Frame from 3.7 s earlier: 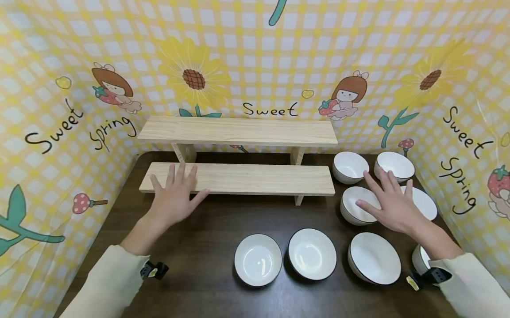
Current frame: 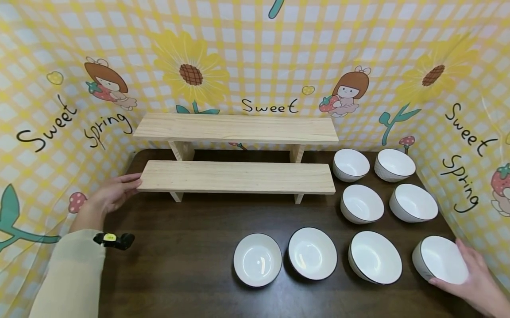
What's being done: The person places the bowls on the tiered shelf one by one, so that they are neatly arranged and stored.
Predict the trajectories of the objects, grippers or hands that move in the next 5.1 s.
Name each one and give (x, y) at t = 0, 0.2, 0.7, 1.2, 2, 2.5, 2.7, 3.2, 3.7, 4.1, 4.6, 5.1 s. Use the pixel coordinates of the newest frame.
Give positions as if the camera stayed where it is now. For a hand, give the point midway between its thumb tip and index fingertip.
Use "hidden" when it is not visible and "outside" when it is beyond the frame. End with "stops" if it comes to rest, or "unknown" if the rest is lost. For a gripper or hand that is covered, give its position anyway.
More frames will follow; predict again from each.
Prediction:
white bowl with dark rim: (441, 261) (440, 260) (439, 259) (444, 251) (427, 218) (396, 192) (383, 184) (358, 160) (323, 141) (296, 131) (263, 120) (228, 117)
right hand: (432, 254) (431, 254) (430, 251) (434, 245) (416, 214) (387, 191) (374, 182) (350, 159) (314, 140) (287, 129) (256, 119) (222, 117)

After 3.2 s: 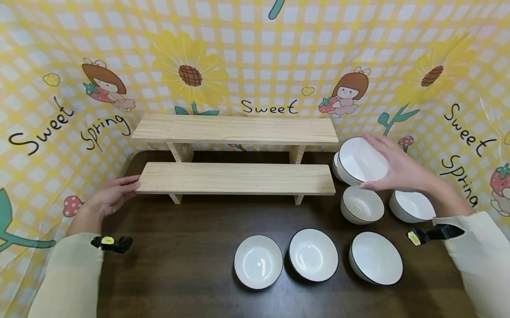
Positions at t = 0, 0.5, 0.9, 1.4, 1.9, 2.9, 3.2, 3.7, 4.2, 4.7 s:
white bowl with dark rim: (363, 162) (326, 142) (297, 132) (264, 121) (228, 118) (184, 111) (177, 115) stops
right hand: (351, 160) (315, 140) (287, 130) (256, 120) (221, 118) (178, 110) (173, 115) stops

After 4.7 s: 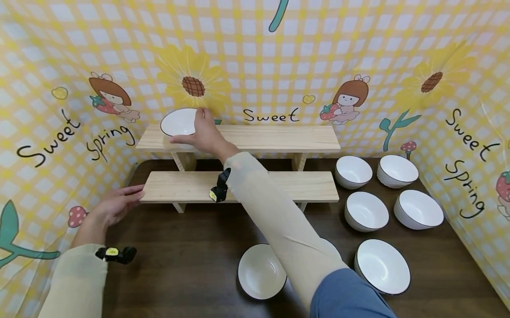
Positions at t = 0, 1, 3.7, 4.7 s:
right hand: (178, 123) (180, 123) (324, 211) (384, 258)

